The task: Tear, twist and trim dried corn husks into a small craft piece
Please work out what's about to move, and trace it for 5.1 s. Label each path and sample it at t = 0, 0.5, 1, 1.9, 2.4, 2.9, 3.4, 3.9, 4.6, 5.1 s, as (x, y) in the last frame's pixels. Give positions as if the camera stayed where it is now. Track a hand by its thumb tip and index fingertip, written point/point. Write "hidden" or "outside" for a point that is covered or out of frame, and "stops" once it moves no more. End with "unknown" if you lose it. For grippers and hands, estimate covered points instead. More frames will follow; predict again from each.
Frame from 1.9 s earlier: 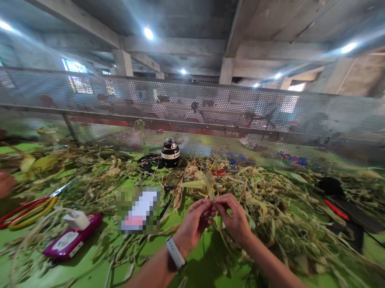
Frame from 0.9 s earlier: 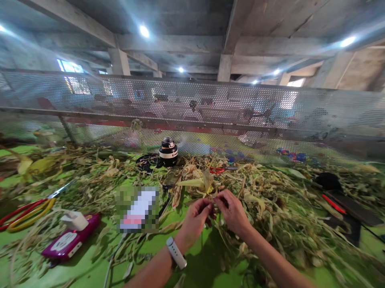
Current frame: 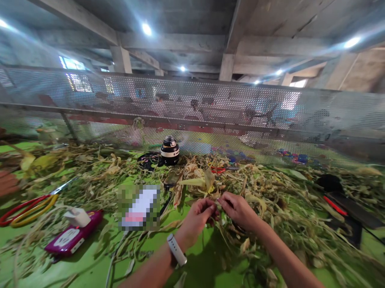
left hand: (220, 206)/(217, 209) (221, 207)/(218, 209) (214, 202)/(211, 201) (213, 203)/(209, 200) (215, 201)/(215, 203) (217, 204)/(215, 206) (218, 204)/(215, 205) (214, 201)/(213, 200) (215, 204)/(214, 206) (214, 201)/(212, 205)
right hand: (219, 200)/(223, 209) (230, 192)/(231, 201) (219, 206)/(211, 203) (217, 204)/(213, 204) (217, 200)/(218, 192) (219, 204)/(215, 207) (220, 204)/(217, 204) (217, 205)/(217, 210) (219, 200)/(221, 213) (216, 201)/(219, 213)

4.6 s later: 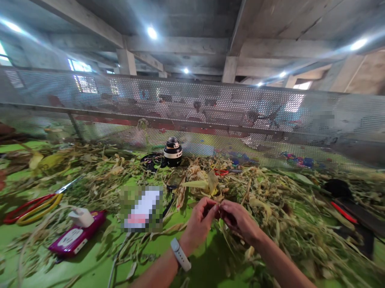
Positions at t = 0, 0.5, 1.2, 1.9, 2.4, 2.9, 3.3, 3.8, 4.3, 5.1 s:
small twisted corn husk piece: (219, 208) (217, 206) (218, 207) (212, 218) (213, 215) (210, 220) (200, 218) (198, 217) (198, 215) (196, 213)
left hand: (219, 207)/(218, 210) (217, 204)/(216, 209) (220, 210)/(219, 214) (215, 224)/(214, 220) (214, 222)/(215, 223) (210, 222)/(210, 228) (203, 210)/(202, 216) (202, 209)/(199, 214) (200, 210)/(198, 212) (198, 207)/(197, 209)
right hand: (223, 204)/(225, 217) (220, 205)/(222, 218) (220, 203)/(223, 217) (212, 217)/(213, 227) (214, 215)/(214, 223) (209, 217)/(215, 230) (235, 193)/(236, 205) (233, 234)/(227, 232) (233, 207)/(235, 209) (236, 218)/(240, 222)

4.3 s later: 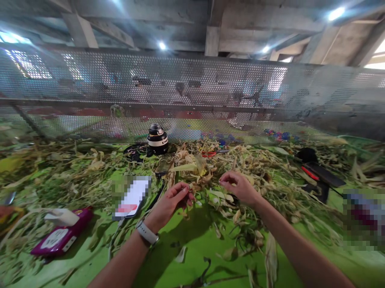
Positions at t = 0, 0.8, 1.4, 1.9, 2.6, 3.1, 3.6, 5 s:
small twisted corn husk piece: (188, 194) (187, 193) (185, 193) (182, 189) (188, 193) (187, 189) (192, 197) (183, 190)
long pale corn husk strip: hidden (234, 197) (233, 126) (211, 202) (206, 206) stops
left hand: (190, 189)/(188, 191) (187, 187)/(187, 189) (186, 187)/(186, 188) (181, 184)/(181, 183) (188, 192)/(189, 192) (186, 186)/(184, 188) (193, 196)/(193, 201) (185, 185)/(185, 189)
right hand: (221, 182)/(222, 184) (224, 191)/(228, 194) (246, 132)/(245, 135) (209, 184)/(217, 188) (191, 183)/(193, 183) (200, 186)/(205, 191) (194, 195)/(198, 201) (215, 183)/(214, 191)

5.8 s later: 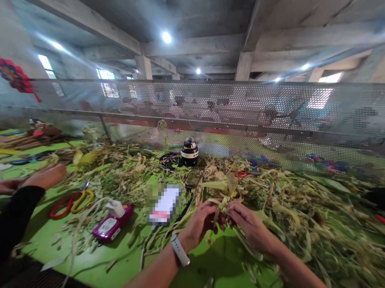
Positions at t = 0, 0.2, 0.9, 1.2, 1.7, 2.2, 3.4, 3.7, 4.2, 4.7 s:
small twisted corn husk piece: (219, 210) (220, 211) (222, 213) (223, 210) (224, 210) (223, 212) stops
left hand: (219, 207)/(221, 203) (223, 208)/(222, 209) (223, 210)/(219, 207) (223, 208)/(223, 205) (224, 213)/(227, 205) (225, 213)/(226, 209) (228, 215)/(223, 212) (228, 215)/(224, 223) (227, 216)/(225, 221) (226, 213)/(226, 219)
right hand: (229, 210)/(229, 222) (228, 215)/(229, 227) (226, 221)/(226, 231) (231, 210)/(231, 219) (227, 209)/(226, 218) (226, 209)/(228, 211) (227, 223)/(224, 221) (227, 227)/(224, 221) (229, 228)/(223, 221) (230, 229)/(223, 220)

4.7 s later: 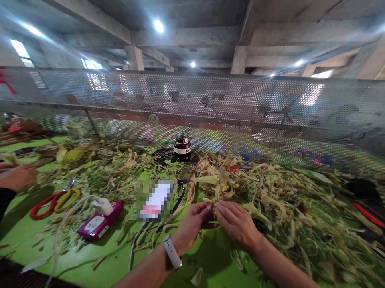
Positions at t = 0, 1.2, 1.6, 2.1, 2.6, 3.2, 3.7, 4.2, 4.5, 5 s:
small twisted corn husk piece: (214, 209) (215, 208) (216, 210) (217, 207) (217, 207) (217, 207) (215, 206) (216, 207) (209, 206) (206, 204)
left hand: (216, 206)/(216, 213) (220, 209)/(218, 211) (219, 210)/(220, 209) (218, 210)/(218, 215) (219, 211)/(219, 214) (218, 208)/(213, 218) (218, 211)/(214, 220) (218, 212)/(215, 219) (213, 205)/(209, 209) (207, 201)/(206, 200)
right hand: (220, 221)/(213, 213) (219, 207)/(218, 202) (220, 209)/(216, 209) (221, 207)/(219, 213) (222, 207)/(221, 214) (219, 205)/(221, 216) (218, 206)/(222, 217) (218, 207)/(221, 218) (231, 191)/(231, 200) (253, 208)/(251, 211)

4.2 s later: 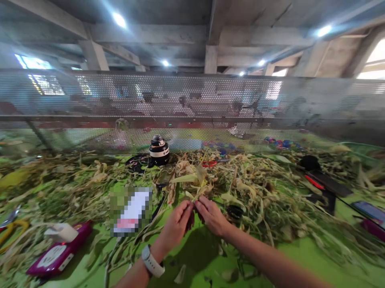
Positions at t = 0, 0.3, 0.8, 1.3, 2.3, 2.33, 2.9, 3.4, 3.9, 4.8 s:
small twisted corn husk piece: (194, 202) (187, 204) (183, 202) (179, 200) (191, 202) (191, 202) (193, 205) (194, 205) (194, 207) (190, 204)
long pale corn husk strip: hidden (210, 215) (214, 221) (207, 224) (210, 221) (209, 220) (210, 222) (212, 222) (212, 224) (210, 219)
left hand: (196, 207)/(194, 214) (190, 201)/(188, 206) (184, 198)/(184, 198) (180, 197)/(179, 195) (190, 204)/(191, 208) (190, 204)/(191, 208) (190, 205)/(193, 210) (192, 206)/(195, 212) (194, 211)/(197, 218) (191, 203)/(192, 211)
right hand: (196, 202)/(200, 212) (207, 185)/(207, 193) (229, 196)/(227, 199) (224, 181)/(223, 180) (195, 203)/(191, 194) (195, 204)/(191, 195) (198, 205)/(201, 207) (198, 206)/(198, 209) (198, 208)/(198, 211) (199, 193)/(200, 188)

